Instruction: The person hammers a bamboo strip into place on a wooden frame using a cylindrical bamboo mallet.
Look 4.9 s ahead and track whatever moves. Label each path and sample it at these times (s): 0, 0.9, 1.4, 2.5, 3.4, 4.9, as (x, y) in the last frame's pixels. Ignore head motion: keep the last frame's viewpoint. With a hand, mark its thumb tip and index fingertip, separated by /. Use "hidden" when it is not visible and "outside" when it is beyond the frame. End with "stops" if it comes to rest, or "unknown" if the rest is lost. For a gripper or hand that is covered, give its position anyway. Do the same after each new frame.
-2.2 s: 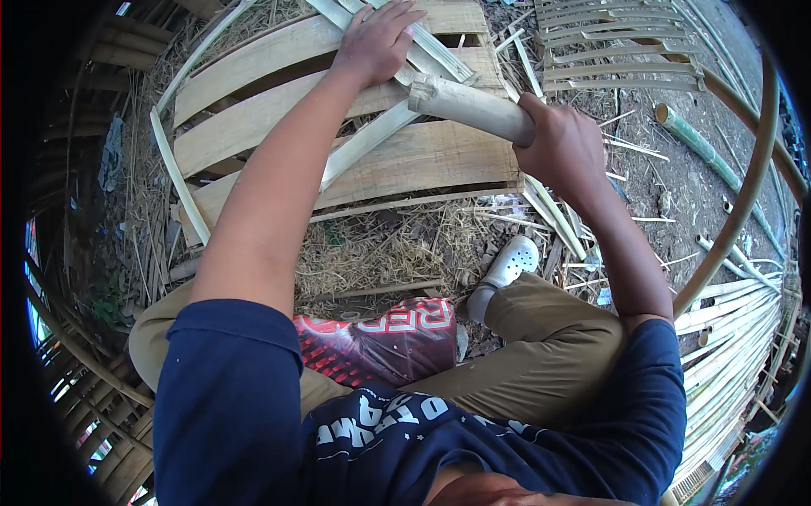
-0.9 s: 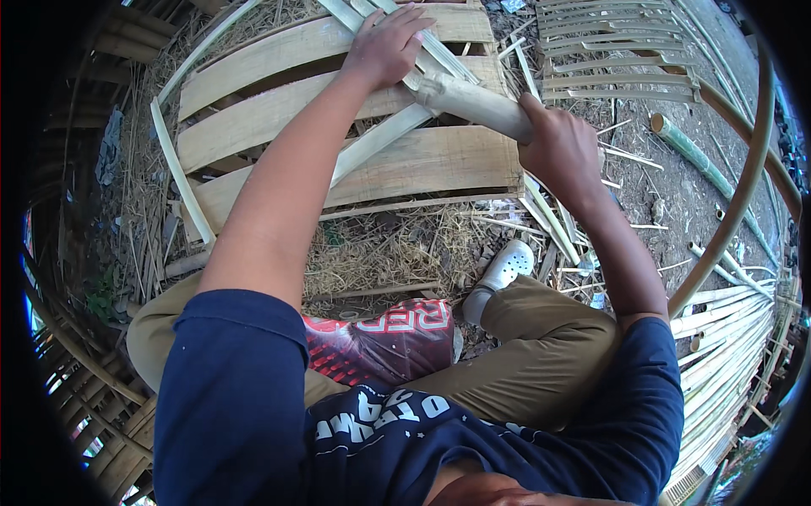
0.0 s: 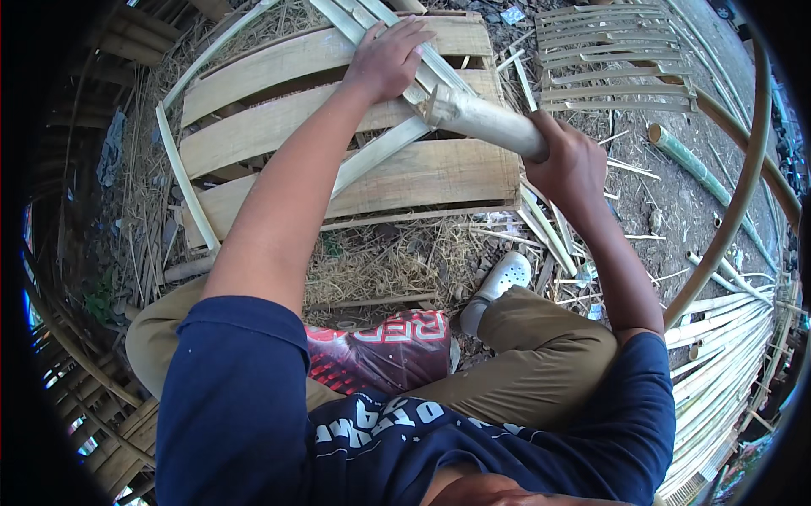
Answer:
cylindrical bamboo mallet: (492, 123) (484, 121) (479, 139) (484, 127) (491, 108) (494, 116)
right hand: (538, 145)/(532, 123) (525, 151)/(523, 129) (522, 157)/(518, 137) (520, 154)/(524, 134) (528, 138)/(538, 109) (535, 132)/(533, 106)

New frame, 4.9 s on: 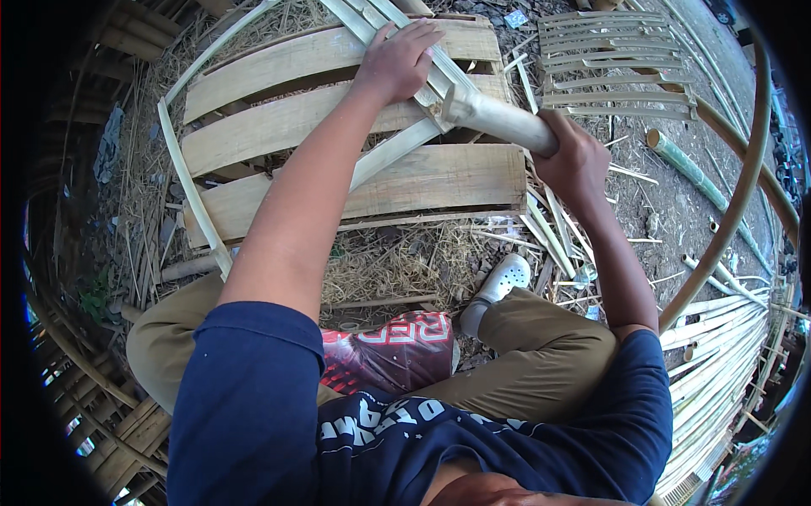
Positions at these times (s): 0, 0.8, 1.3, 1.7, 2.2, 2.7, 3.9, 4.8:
cylindrical bamboo mallet: (504, 121) (473, 78) (487, 144) (511, 122) (492, 139) (500, 140) (594, 37) (516, 82)
bamboo strip frame: (373, 20) (373, 20) (373, 20) (373, 20) (373, 20) (373, 20) (381, 31) (396, 47)
left hand: (427, 49)/(442, 31) (423, 63)/(434, 49) (430, 60)/(449, 45) (430, 60)/(448, 45) (431, 59)/(450, 44) (432, 61)/(452, 46) (448, 98)/(448, 53) (422, 155)/(421, 113)
right hand: (544, 139)/(543, 114) (481, 142)/(486, 115) (526, 161)/(522, 140) (535, 157)/(545, 123) (535, 155)/(533, 134) (547, 156)/(542, 140) (585, 134)/(602, 97) (517, 155)/(533, 128)

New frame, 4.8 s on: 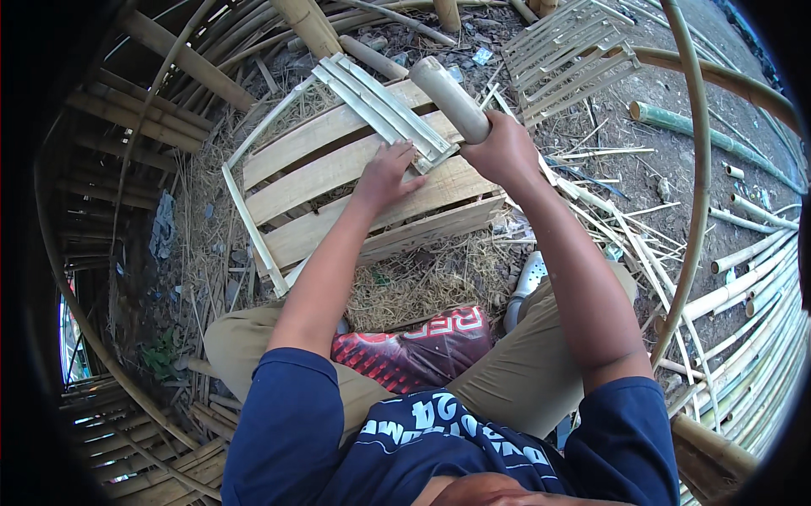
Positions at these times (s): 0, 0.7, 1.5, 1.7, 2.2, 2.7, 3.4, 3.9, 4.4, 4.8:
cylindrical bamboo mallet: (454, 104) (474, 149) (472, 178) (475, 170) (473, 182) (519, 155) (469, 170) stops
bamboo strip frame: (380, 109) (364, 104) stops
left hand: (423, 180)/(414, 150) (414, 119)/(416, 94) (420, 114)/(419, 93) (421, 114)/(420, 95) unknown
right hand: (471, 150)/(481, 129) (475, 194)/(492, 176) (470, 217)/(492, 196) (471, 208)/(494, 186) (466, 216)/(490, 203) (471, 207)/(498, 195) (468, 207)/(495, 199) (469, 217)/(493, 209) stops

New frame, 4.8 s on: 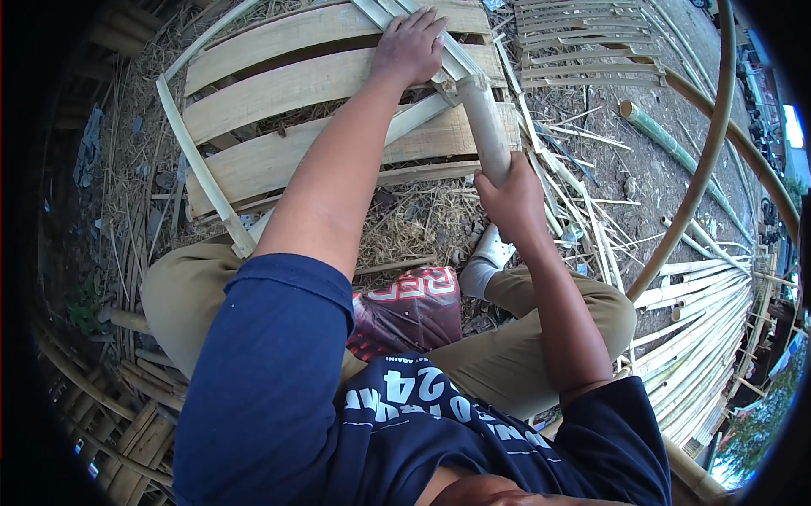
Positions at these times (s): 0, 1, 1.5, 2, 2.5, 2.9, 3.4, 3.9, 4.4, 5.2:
right hand: (482, 177)/(508, 170) (491, 176)/(517, 166) (486, 180)/(511, 172) (491, 176)/(515, 169) (498, 171)/(521, 168) (493, 177)/(518, 171) (491, 175)/(516, 171) (482, 172)/(510, 166) (486, 177)/(511, 171) (488, 175)/(513, 168)

